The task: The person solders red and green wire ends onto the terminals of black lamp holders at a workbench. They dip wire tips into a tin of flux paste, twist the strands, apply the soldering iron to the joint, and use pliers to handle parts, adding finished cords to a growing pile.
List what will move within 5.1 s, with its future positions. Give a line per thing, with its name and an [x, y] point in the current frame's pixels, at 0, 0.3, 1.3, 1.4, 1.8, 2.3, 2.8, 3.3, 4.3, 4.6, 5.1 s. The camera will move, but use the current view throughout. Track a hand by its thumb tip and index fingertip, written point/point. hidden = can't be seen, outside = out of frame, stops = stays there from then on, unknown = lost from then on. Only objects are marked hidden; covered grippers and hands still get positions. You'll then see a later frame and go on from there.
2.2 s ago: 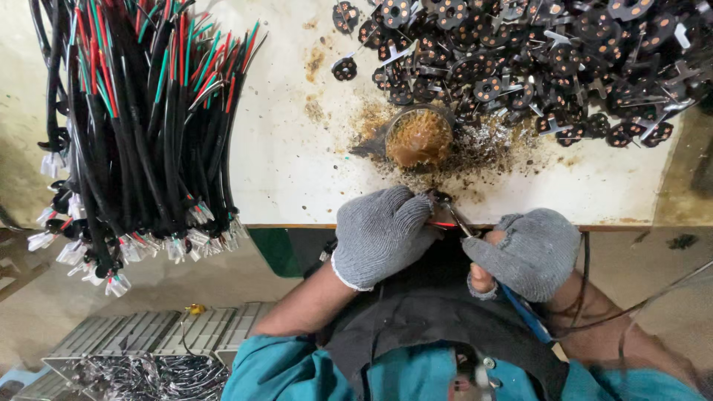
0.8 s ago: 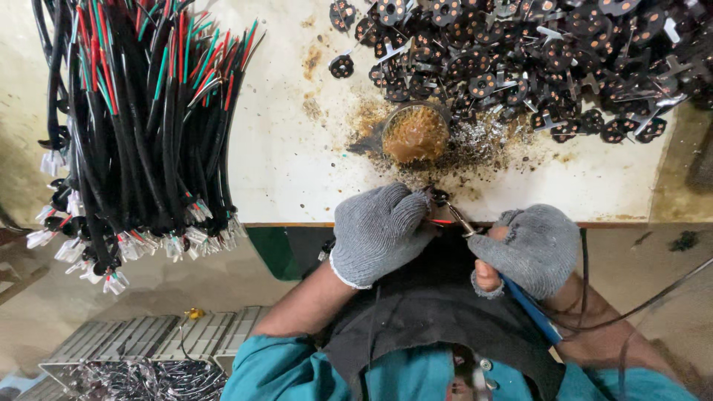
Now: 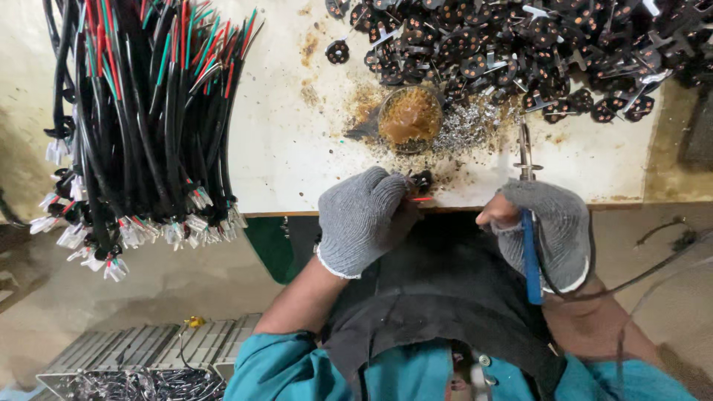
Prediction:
blue-handled soldering iron: [528, 212] [520, 202] [527, 206] [503, 195] [494, 206] [495, 219] [504, 216] [512, 213] [530, 201] [531, 202] [524, 203]
black cord with red and green wires and lamp holder: [414, 192] [417, 191] [417, 193] [418, 193] [418, 192] [420, 218] [420, 211] [421, 205] [351, 147] [355, 141] [356, 143]
left hand: [418, 213]/[408, 192] [414, 200]/[405, 191] [414, 206]/[404, 193] [416, 206]/[404, 194] [418, 205]/[403, 195] [409, 232]/[413, 217] [426, 234]/[422, 219] [425, 225]/[418, 222] [378, 152]/[363, 154] [386, 146]/[366, 146] [387, 145]/[371, 151]
right hand: [487, 209]/[497, 199] [472, 211]/[482, 196] [480, 192]/[481, 182] [468, 187]/[474, 177] [441, 199]/[470, 175] [472, 211]/[449, 212] [444, 230]/[479, 198] [444, 222]/[452, 215] [479, 189]/[505, 193] [467, 185]/[474, 177] [467, 180]/[473, 175]

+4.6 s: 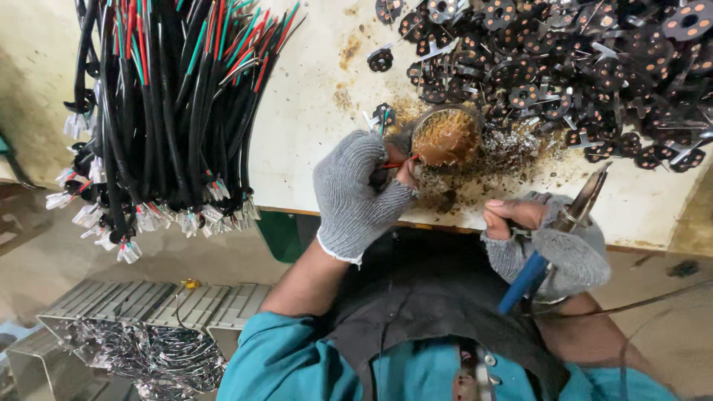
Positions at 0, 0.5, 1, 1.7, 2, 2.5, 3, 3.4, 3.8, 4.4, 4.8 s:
blue-handled soldering iron: [553, 239] [546, 241] [546, 264] [510, 233] [500, 232] [496, 231] [497, 237] [496, 279] [488, 275] [491, 275] [501, 285]
black cord with red and green wires and lamp holder: [382, 155] [384, 158] [446, 258] [439, 210] stops
left hand: [413, 164]/[393, 162] [415, 164]/[398, 168] [450, 298]/[441, 288] [426, 229]/[423, 212] [428, 233]/[424, 211] [431, 229]/[428, 210] [436, 218]/[430, 210] [438, 221]/[431, 213] [435, 230]/[429, 213] stops
right hand: [488, 211]/[498, 205] [490, 207]/[498, 203] [479, 235]/[490, 214] [462, 213]/[473, 211] [454, 222]/[466, 218] [463, 223]/[461, 207] [456, 237]/[467, 219] [465, 270]/[474, 256] [468, 263]/[482, 278] [470, 272]/[467, 253] [474, 269]/[474, 257]

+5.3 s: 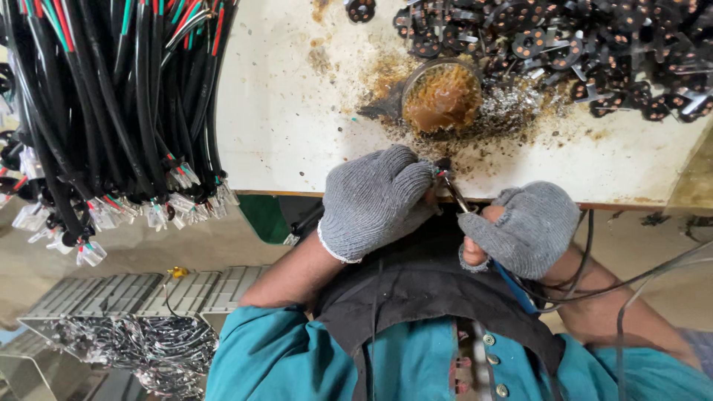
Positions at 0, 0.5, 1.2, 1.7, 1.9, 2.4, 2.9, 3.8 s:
blue-handled soldering iron: [487, 245] [491, 244] [510, 200] [501, 196] [510, 164] [498, 175] [537, 178] [639, 131]
black cord with red and green wires and lamp holder: [436, 174] [437, 173] [438, 172] [436, 177] [436, 163] [372, 188] hidden hidden
left hand: [431, 197]/[427, 180] [430, 195]/[427, 179] [432, 189]/[421, 180] [436, 181]/[420, 177] [432, 169]/[420, 168] [361, 213]/[354, 185] unknown
right hand: [468, 244]/[460, 227] [470, 234]/[469, 220] [484, 184]/[485, 187] [458, 178]/[459, 162] [460, 167]/[474, 152] [455, 163]/[457, 152] [469, 160]/[514, 143] [591, 100]/[653, 94]

